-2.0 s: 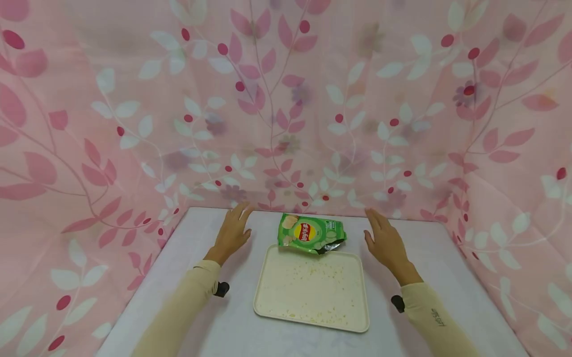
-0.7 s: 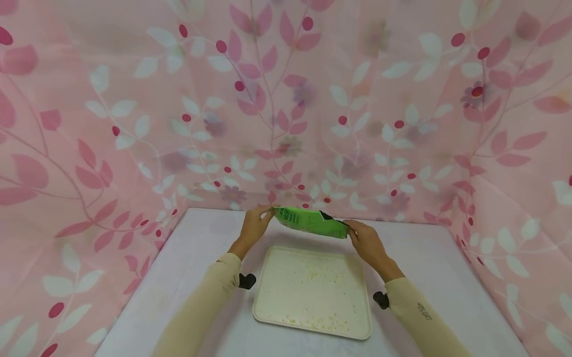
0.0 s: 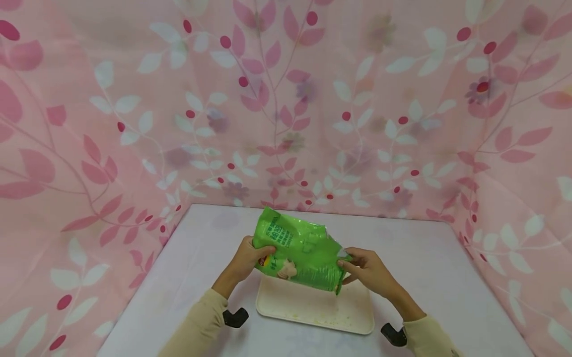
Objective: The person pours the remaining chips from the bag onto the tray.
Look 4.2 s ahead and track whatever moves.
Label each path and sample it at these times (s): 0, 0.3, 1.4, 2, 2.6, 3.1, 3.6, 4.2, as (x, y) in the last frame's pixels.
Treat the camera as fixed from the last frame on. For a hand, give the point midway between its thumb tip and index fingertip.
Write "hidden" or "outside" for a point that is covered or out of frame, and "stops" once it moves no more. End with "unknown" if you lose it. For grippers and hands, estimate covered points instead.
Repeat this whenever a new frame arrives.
green chip bag: (300, 252) (305, 244) (315, 266) (290, 252) (282, 252) (287, 247) (296, 261) (294, 264)
left hand: (275, 247) (272, 229) (305, 277) (271, 262) (260, 257) (266, 250) (275, 254) (276, 257)
right hand: (337, 262) (336, 262) (331, 253) (362, 258) (368, 278) (367, 276) (330, 277) (323, 277)

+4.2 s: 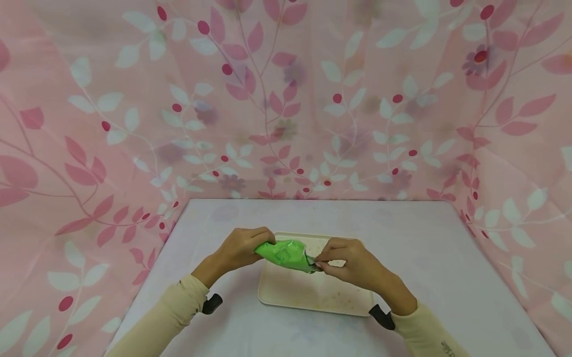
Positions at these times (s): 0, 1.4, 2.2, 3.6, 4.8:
green chip bag: (288, 255) (278, 247) (268, 224) (273, 245) (272, 255)
left hand: (271, 249) (254, 244) (246, 229) (256, 250) (262, 262)
right hand: (317, 266) (361, 265) (368, 263) stops

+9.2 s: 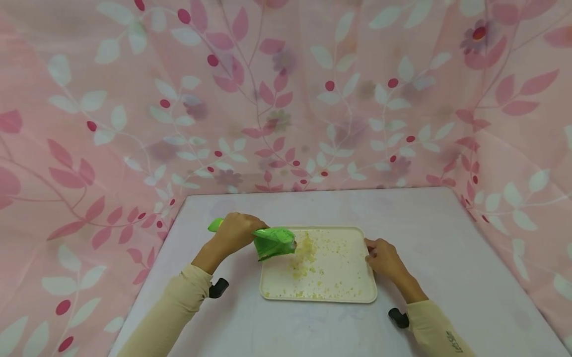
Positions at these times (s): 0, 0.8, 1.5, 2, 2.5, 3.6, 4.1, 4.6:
green chip bag: (271, 241) (269, 236) (273, 231) (270, 229) stops
left hand: (263, 230) (258, 227) (259, 227) (257, 223) (256, 221) (255, 220) stops

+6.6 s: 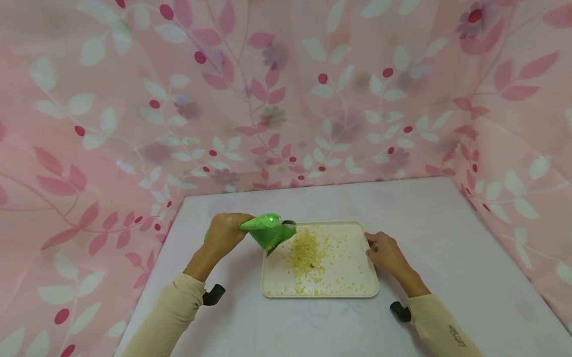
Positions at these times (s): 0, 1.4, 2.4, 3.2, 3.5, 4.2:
green chip bag: (268, 231) (275, 225) hidden (282, 235) stops

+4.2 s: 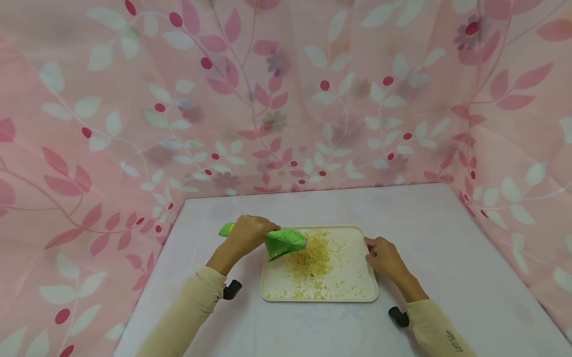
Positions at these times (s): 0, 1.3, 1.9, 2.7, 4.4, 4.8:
green chip bag: (281, 241) (285, 228) (285, 222) (283, 249) (283, 243) (281, 249)

